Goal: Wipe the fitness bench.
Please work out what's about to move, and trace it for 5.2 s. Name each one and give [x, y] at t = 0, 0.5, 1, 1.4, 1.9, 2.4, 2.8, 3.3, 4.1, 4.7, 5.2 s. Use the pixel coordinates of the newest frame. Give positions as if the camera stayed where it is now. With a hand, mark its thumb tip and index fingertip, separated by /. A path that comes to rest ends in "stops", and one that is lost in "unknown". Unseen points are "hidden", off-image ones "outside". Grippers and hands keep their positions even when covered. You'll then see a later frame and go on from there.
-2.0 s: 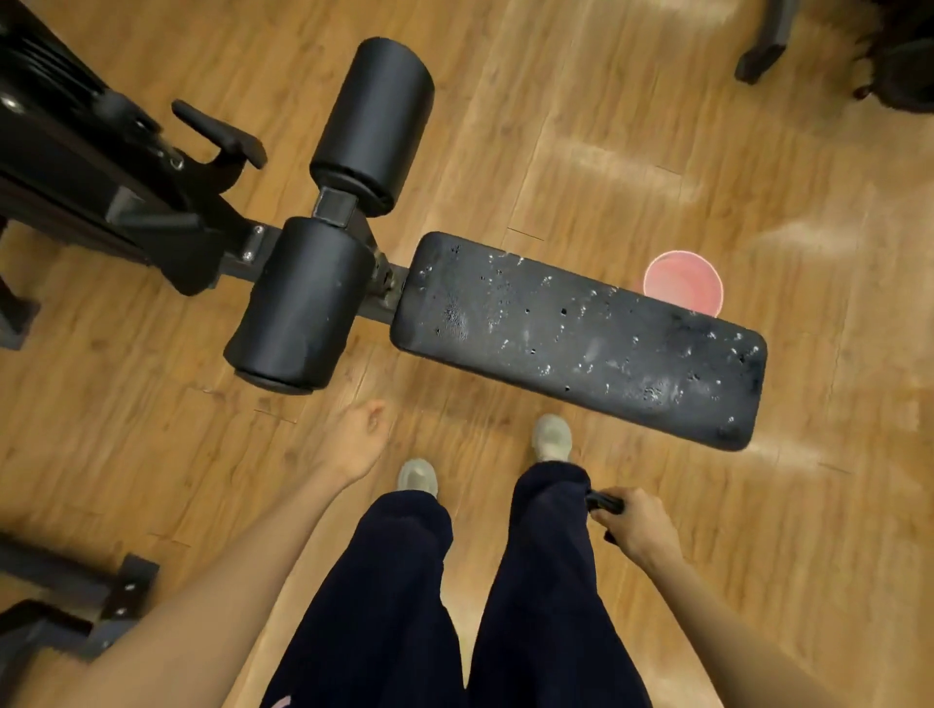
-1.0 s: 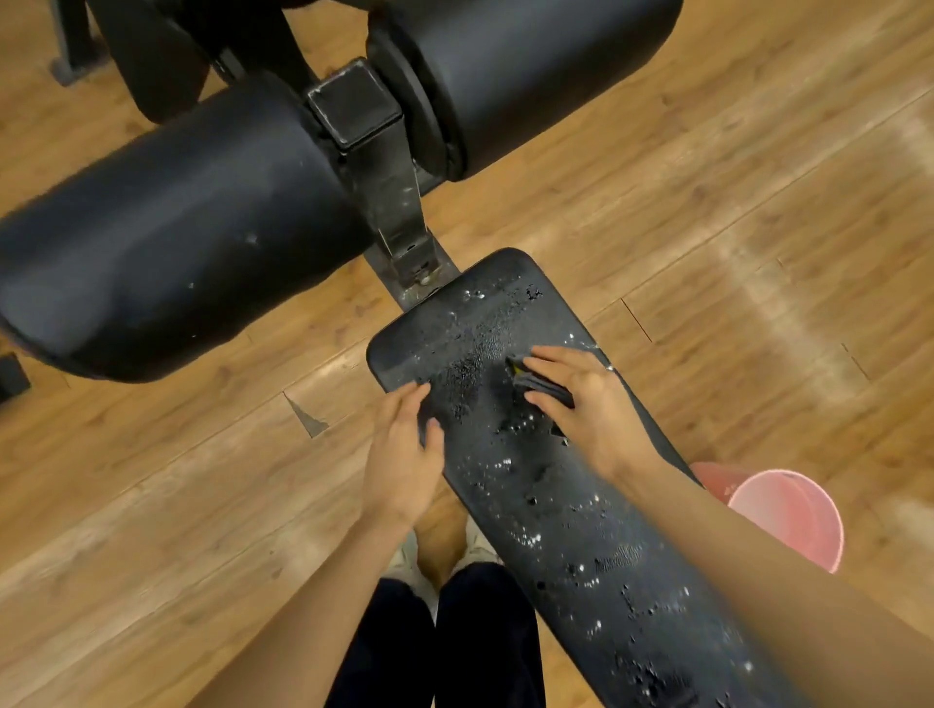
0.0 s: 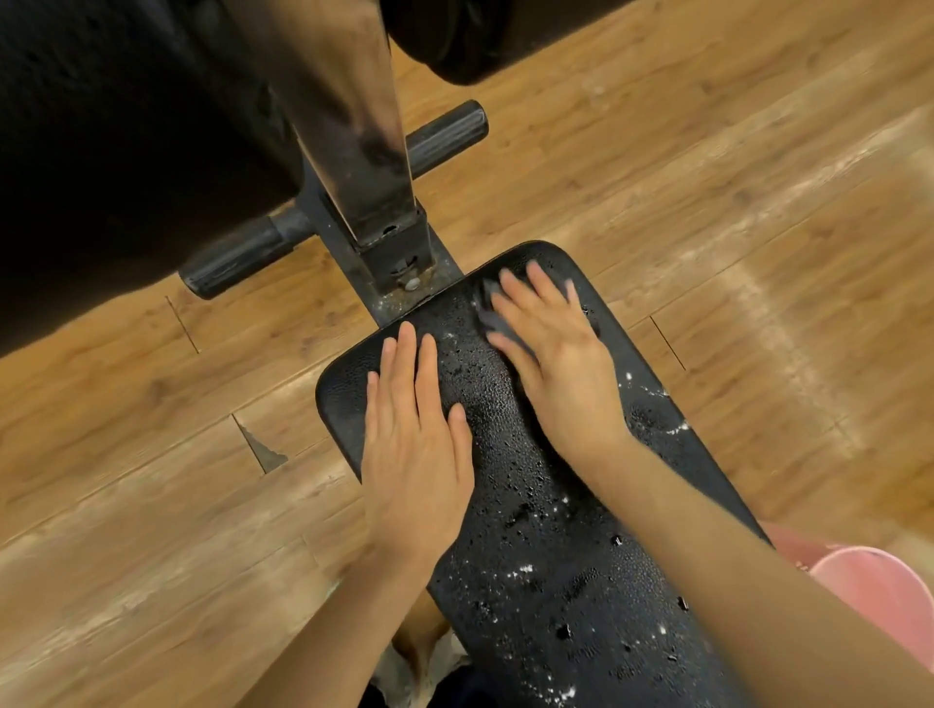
dark gray and yellow cleaning cloth: [511, 309] [516, 237] [535, 233] [525, 253] [424, 345] [419, 322] [416, 343] [371, 346] [345, 380] [406, 506] [442, 546]
left hand: [449, 398]/[418, 334] [449, 398]/[418, 334] [451, 399]/[418, 337] [431, 407]/[400, 340] [393, 445]/[357, 383] [380, 450]/[343, 388] [371, 461]/[332, 401] [372, 463]/[334, 401] [354, 487]/[312, 435] [310, 471]/[295, 402] [346, 461]/[335, 394]
right hand: [496, 334]/[497, 296] [504, 242]/[512, 216] [523, 243]/[528, 212] [500, 270]/[501, 241] [401, 369]/[399, 331] [411, 340]/[407, 304] [395, 371]/[395, 330] [350, 358]/[353, 323] [319, 395]/[316, 362] [394, 543]/[380, 494] [425, 580]/[418, 524]

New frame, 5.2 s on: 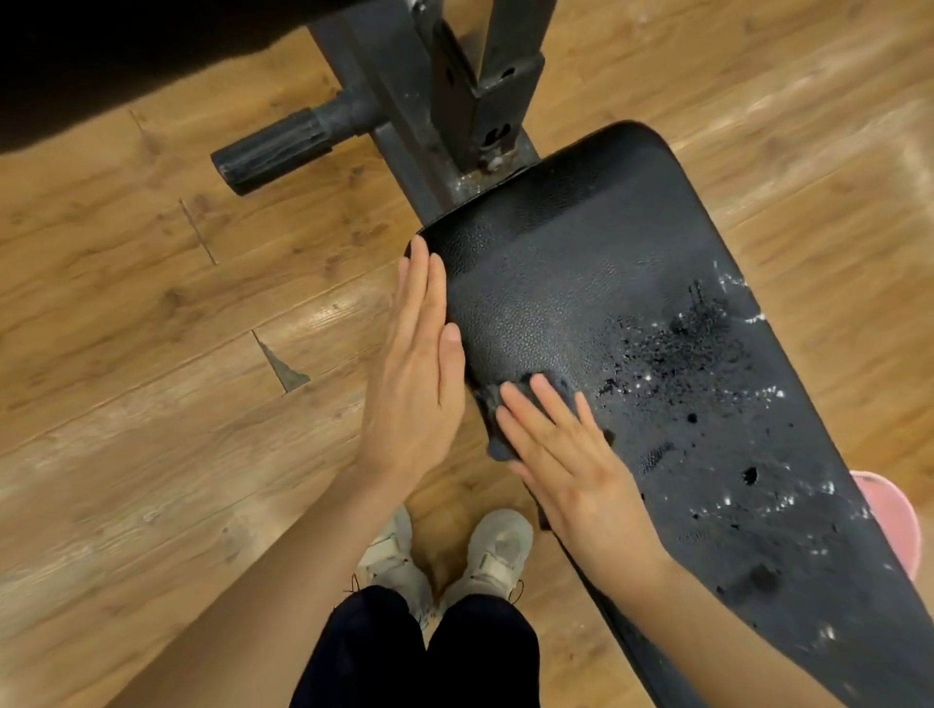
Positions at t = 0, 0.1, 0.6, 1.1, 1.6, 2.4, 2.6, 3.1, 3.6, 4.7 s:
dark gray and yellow cleaning cloth: [528, 415] [526, 387] [558, 375] [597, 295] [604, 358] [675, 233] [723, 254] [708, 244] [696, 302] [595, 392]
left hand: [446, 318]/[430, 255] [452, 320]/[431, 255] [465, 322]/[432, 255] [540, 273]/[550, 203] [557, 252]/[577, 191] [569, 257]/[574, 193] [565, 260]/[574, 193] [600, 287]/[633, 228] stops
right hand: [511, 445]/[502, 395] [509, 415]/[500, 366] [546, 391]/[535, 348] [580, 321]/[590, 277] [584, 380]/[598, 330] [645, 257]/[677, 217] [699, 245]/[726, 234] [693, 231]/[714, 219] [673, 318]/[696, 289] [559, 383]/[619, 373]

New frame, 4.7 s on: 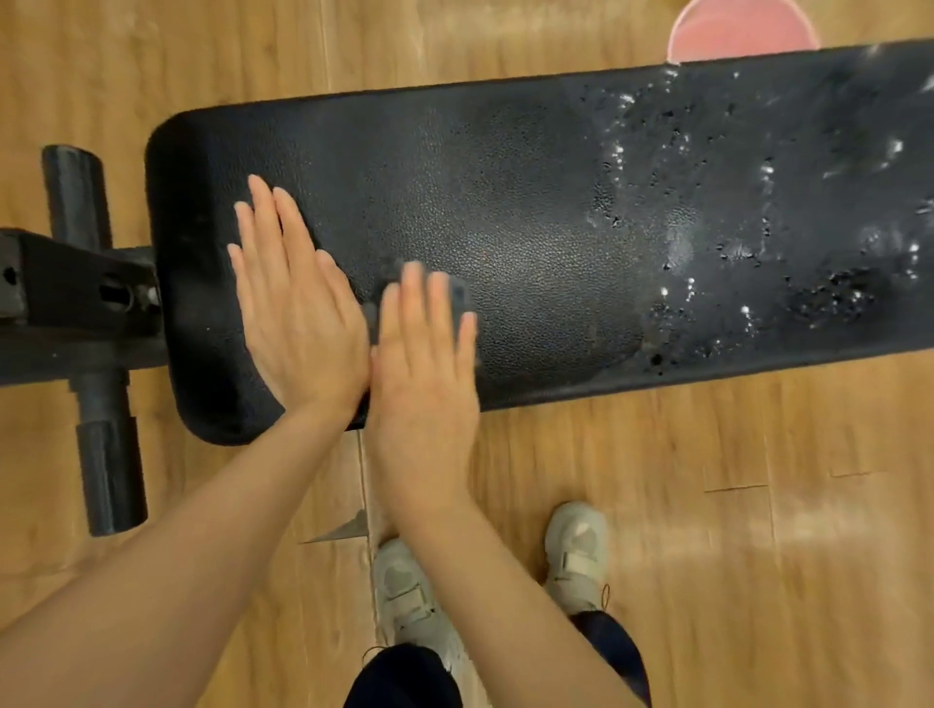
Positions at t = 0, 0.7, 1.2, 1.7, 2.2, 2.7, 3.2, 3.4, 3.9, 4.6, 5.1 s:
dark gray and yellow cleaning cloth: [416, 309] [658, 194] [628, 208] [577, 76] [707, 69] [768, 121] [680, 204] [681, 232] [782, 281] [849, 225] [820, 140]
left hand: [308, 253]/[264, 190] [501, 197]/[486, 118] [509, 203]/[488, 129] [506, 204]/[489, 131] [504, 206]/[487, 130] [504, 206]/[487, 131] [505, 205]/[491, 131] [506, 201]/[492, 125] [518, 201]/[491, 123] [692, 215]/[679, 142] [684, 218]/[670, 146]
right hand: [388, 344]/[410, 275] [630, 215]/[646, 169] [606, 233]/[617, 184] [565, 100]/[567, 59] [680, 91]/[685, 53] [757, 137]/[787, 94] [643, 228]/[665, 185] [674, 268]/[675, 226] [765, 297]/[790, 257] [818, 230]/[826, 193] [801, 158]/[804, 120]

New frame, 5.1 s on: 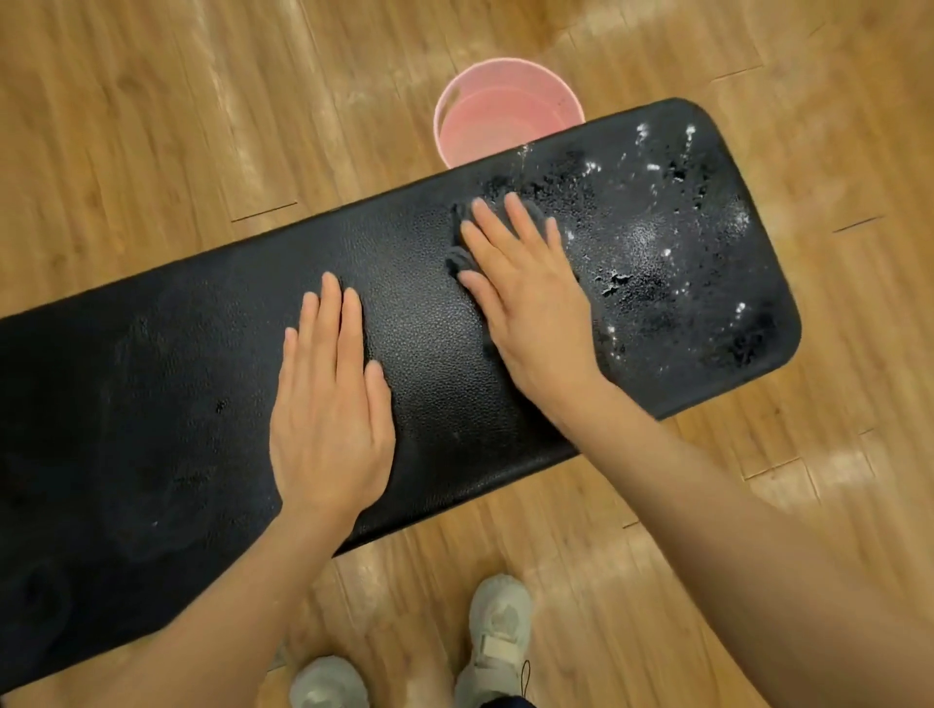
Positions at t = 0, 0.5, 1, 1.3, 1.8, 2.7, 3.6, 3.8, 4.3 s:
dark gray and yellow cleaning cloth: [493, 242] [489, 173] [483, 159] [442, 181] [565, 191] [615, 287] [626, 361] [764, 300] [725, 345]
left hand: [367, 358]/[338, 290] [368, 359]/[346, 291] [364, 362]/[343, 291] [364, 363]/[340, 294] [368, 358]/[342, 289] [479, 317]/[467, 248] stops
right hand: [475, 266]/[480, 224] [468, 205]/[474, 156] [464, 178]/[474, 138] [413, 218]/[420, 172] [555, 216]/[547, 152] [602, 305]/[624, 269] [603, 376]/[636, 332] [754, 313]/[790, 297] [704, 362]/[718, 316]

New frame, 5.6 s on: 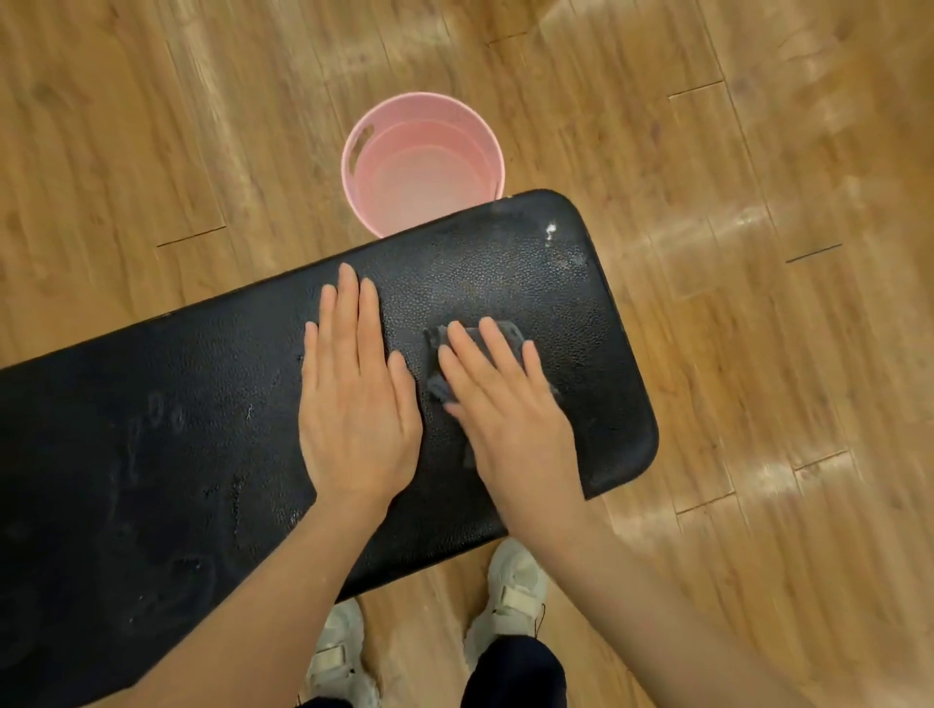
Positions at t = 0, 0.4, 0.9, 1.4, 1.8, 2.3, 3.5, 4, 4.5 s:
dark gray and yellow cleaning cloth: [473, 361] [525, 191] [541, 242] [566, 295] [534, 201] [536, 210] [593, 220] [594, 261] [571, 216]
left hand: [384, 349]/[356, 282] [385, 350]/[357, 282] [385, 350]/[354, 281] [387, 354]/[356, 283] [390, 351]/[358, 285] [387, 347]/[359, 280] [633, 336]/[595, 259] unknown
right hand: [456, 397]/[450, 342] [513, 202]/[519, 174] [527, 275]/[529, 227] [554, 327]/[550, 268] [526, 213]/[528, 169] [536, 235]/[521, 187] [607, 201]/[571, 202] [606, 254]/[590, 210] [600, 211]/[552, 180]

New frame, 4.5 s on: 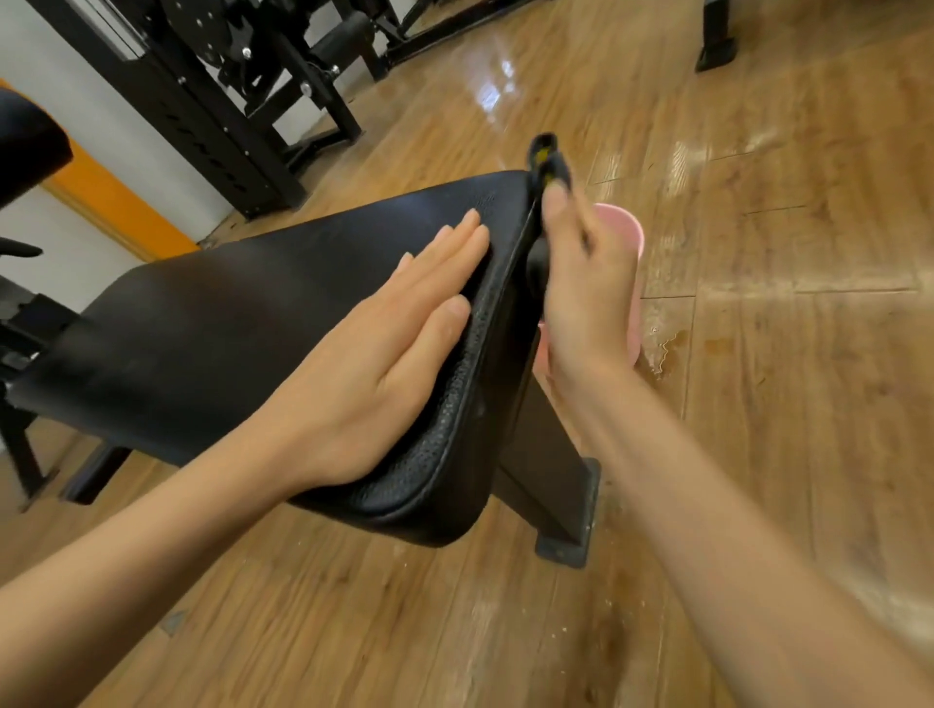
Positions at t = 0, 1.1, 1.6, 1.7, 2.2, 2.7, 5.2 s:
dark gray and yellow cleaning cloth: [546, 204] hidden hidden hidden [398, 460] [301, 491] hidden
left hand: [461, 295]/[494, 219] [301, 331]/[321, 253] unknown

